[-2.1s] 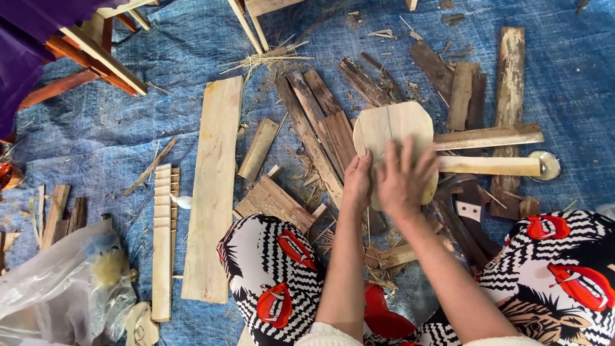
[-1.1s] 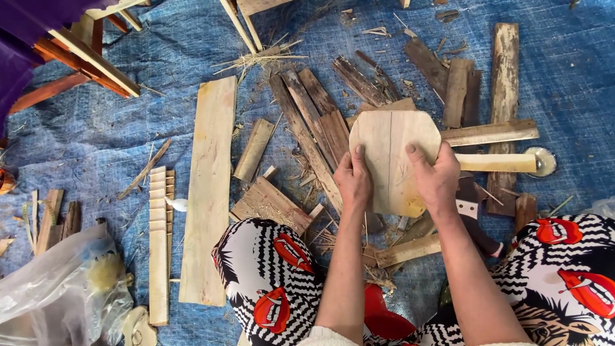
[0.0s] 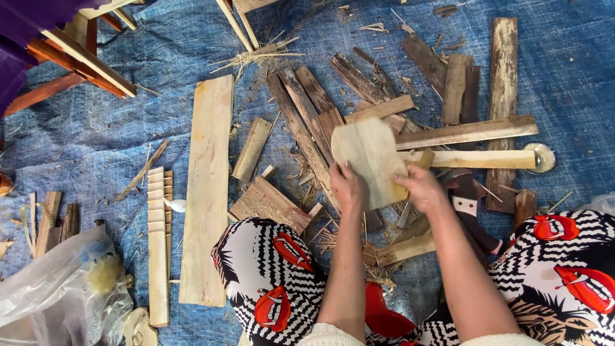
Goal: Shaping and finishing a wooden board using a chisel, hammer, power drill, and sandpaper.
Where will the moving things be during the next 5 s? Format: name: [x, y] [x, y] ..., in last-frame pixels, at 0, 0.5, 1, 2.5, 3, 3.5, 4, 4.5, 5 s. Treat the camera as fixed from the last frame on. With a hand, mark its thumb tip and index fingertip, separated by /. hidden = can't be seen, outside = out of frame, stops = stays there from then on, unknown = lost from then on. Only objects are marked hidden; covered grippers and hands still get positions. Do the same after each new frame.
rounded pale wooden board: [370, 161] [380, 192] [372, 177] [374, 174] [372, 172] [375, 171] [372, 163] [367, 157] [370, 154]
chisel with dark brown handle: hidden hidden hidden [283, 151] [288, 102] [401, 169] [412, 182] [406, 179] [411, 176]
left hand: [351, 160]/[349, 167] [391, 159]/[380, 146] [374, 209]/[365, 201] [277, 154]/[276, 158] [300, 113]/[291, 112] [366, 186]/[349, 185] [371, 194]/[354, 187] [372, 195]/[352, 176] [376, 190]/[350, 177]
right hand: [391, 175]/[398, 167] [387, 201]/[392, 195] [386, 195]/[390, 192] [397, 192]/[404, 191] [385, 176]/[392, 164] [414, 180]/[422, 173] [430, 192]/[432, 183] [426, 197]/[426, 180] [431, 185]/[437, 176]

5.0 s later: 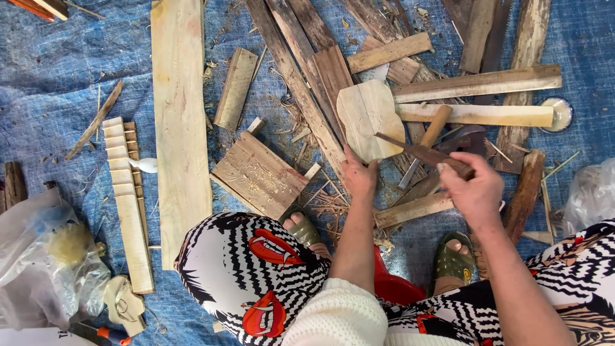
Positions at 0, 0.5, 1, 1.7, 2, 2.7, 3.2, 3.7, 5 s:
rounded pale wooden board: [370, 120] [360, 120] [354, 117] [354, 136] [356, 136] stops
chisel with dark brown handle: [423, 154] [405, 105] [379, 119] [378, 131] [384, 127] [394, 173] [392, 171] [388, 166] [398, 151]
left hand: [375, 160]/[345, 144] [339, 137]/[326, 132] [322, 143]/[309, 133] [335, 155]/[329, 156] [337, 159]/[328, 156] [357, 156]/[334, 144] [358, 155]/[335, 143] [358, 155]/[334, 142] [354, 163]/[334, 148]
right hand: [446, 166]/[453, 156] [409, 146]/[416, 139] [373, 145]/[380, 141] [375, 158]/[382, 152] [383, 158]/[394, 148] [407, 197]/[404, 179] [402, 197]/[401, 180] [397, 184]/[391, 171] [402, 155]/[423, 141]

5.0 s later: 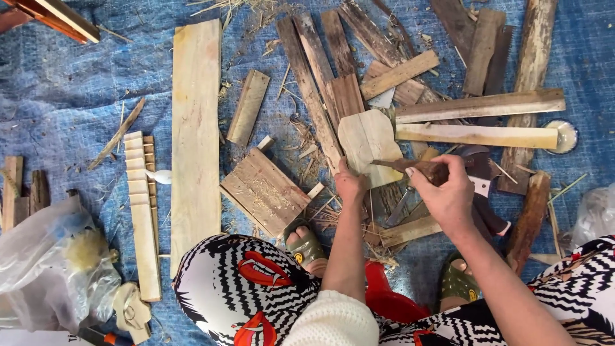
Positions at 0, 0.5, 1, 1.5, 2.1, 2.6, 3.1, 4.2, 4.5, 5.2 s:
chisel with dark brown handle: [408, 167] [416, 151] [399, 138] [396, 131] [395, 125] [394, 119] [392, 117] [385, 113] [383, 112] [394, 118]
dark claw hammer: [473, 197] [473, 197] [473, 197] [473, 197] [473, 197] [473, 197] [473, 197] [460, 194] [459, 196] [465, 179]
left hand: [364, 174]/[345, 158] [353, 163]/[342, 147] [347, 160]/[344, 145] [349, 162]/[345, 143] [346, 156]/[344, 139] [349, 173]/[331, 171] [377, 139]/[352, 102] [403, 116]/[399, 109] [402, 114]/[395, 111] [405, 122]/[404, 115]
right hand: [412, 172]/[434, 159] [422, 169]/[430, 146] [410, 153]/[403, 130] [404, 143]/[396, 122] [404, 138]/[397, 116] [402, 129]/[397, 107] [393, 130]/[390, 109] [469, 180]/[474, 175] [456, 195]/[468, 184] [456, 160]/[461, 162]

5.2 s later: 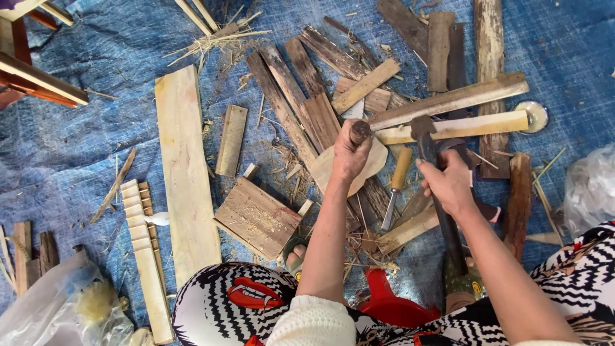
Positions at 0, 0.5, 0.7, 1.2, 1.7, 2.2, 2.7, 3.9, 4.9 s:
rounded pale wooden board: [350, 164] [350, 164] [350, 164] [350, 164] [350, 164] [350, 164] [350, 164] [348, 161] [340, 150]
chisel with dark brown handle: [357, 135] [359, 131] [349, 130] [357, 132] [357, 130] [359, 133] [351, 135] [387, 164] [403, 156]
dark claw hammer: [436, 181] [418, 161] [423, 162] [416, 170] [509, 179] [532, 149] [445, 142] [431, 186] [431, 186]
left hand: [369, 136]/[366, 131] [368, 136]/[367, 128] [364, 135]/[360, 127] [370, 137]/[367, 127] [368, 131]/[364, 128] [370, 137]/[366, 129] [366, 135]/[361, 125] [339, 188]/[322, 193] [333, 181]/[328, 180]
right hand: [423, 164]/[430, 165] [411, 156]/[408, 157] [405, 142]/[406, 145] [393, 151]/[401, 159] [470, 189]/[482, 181] [531, 126]/[505, 120] [430, 125]/[433, 129] [413, 180]/[408, 163] [421, 174]/[424, 159]

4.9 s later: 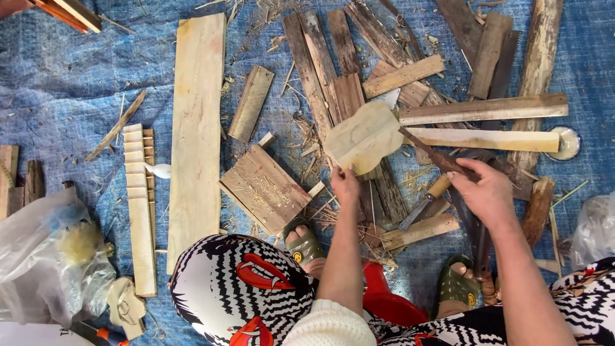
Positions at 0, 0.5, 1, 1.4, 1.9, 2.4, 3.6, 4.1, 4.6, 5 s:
rounded pale wooden board: [363, 137] [364, 147] [366, 147] [366, 147] [366, 147] [365, 149] stops
chisel with dark brown handle: [437, 157] [424, 180] [414, 178] [410, 175] [410, 175] [417, 171] hidden [408, 154] [403, 149] [400, 150]
dark claw hammer: [480, 211] [480, 211] [480, 211] [480, 211] [480, 211] [480, 211] [480, 211] [490, 209] [494, 186] [471, 189]
left hand: [350, 168]/[344, 166] [330, 151]/[324, 134] [344, 156]/[323, 144] [345, 156]/[324, 144] [346, 155]/[325, 143] [390, 169]/[397, 143] [420, 139]/[418, 129] [420, 154]/[423, 140] [417, 151]/[419, 141] [418, 151]/[415, 141]
right hand: [454, 180]/[459, 164] [447, 205]/[447, 186] [437, 197]/[435, 183] [433, 194]/[431, 181] [437, 187]/[434, 179] [435, 167]/[431, 164] [392, 140]/[398, 138] [484, 203]/[498, 201] [483, 185]/[491, 186] [433, 189]/[443, 205]

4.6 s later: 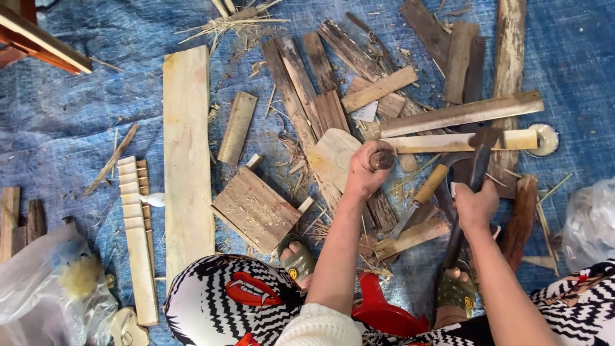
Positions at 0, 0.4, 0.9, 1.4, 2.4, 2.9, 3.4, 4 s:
dark claw hammer: [472, 187] [438, 195] [502, 222] [499, 196] [448, 183] [463, 196] [471, 182] [478, 171]
left hand: [392, 161]/[392, 151] [392, 160]/[389, 151] [391, 161]/[391, 149] [391, 162]/[388, 151] [390, 163]/[387, 149] [393, 159]/[392, 150] [389, 161]/[388, 152] [383, 155]/[378, 144]
right hand: [463, 187]/[471, 187] [407, 197]/[417, 211] [438, 213]/[449, 217] [450, 211]/[464, 206] [423, 199]/[435, 197] [449, 194]/[459, 189] unknown

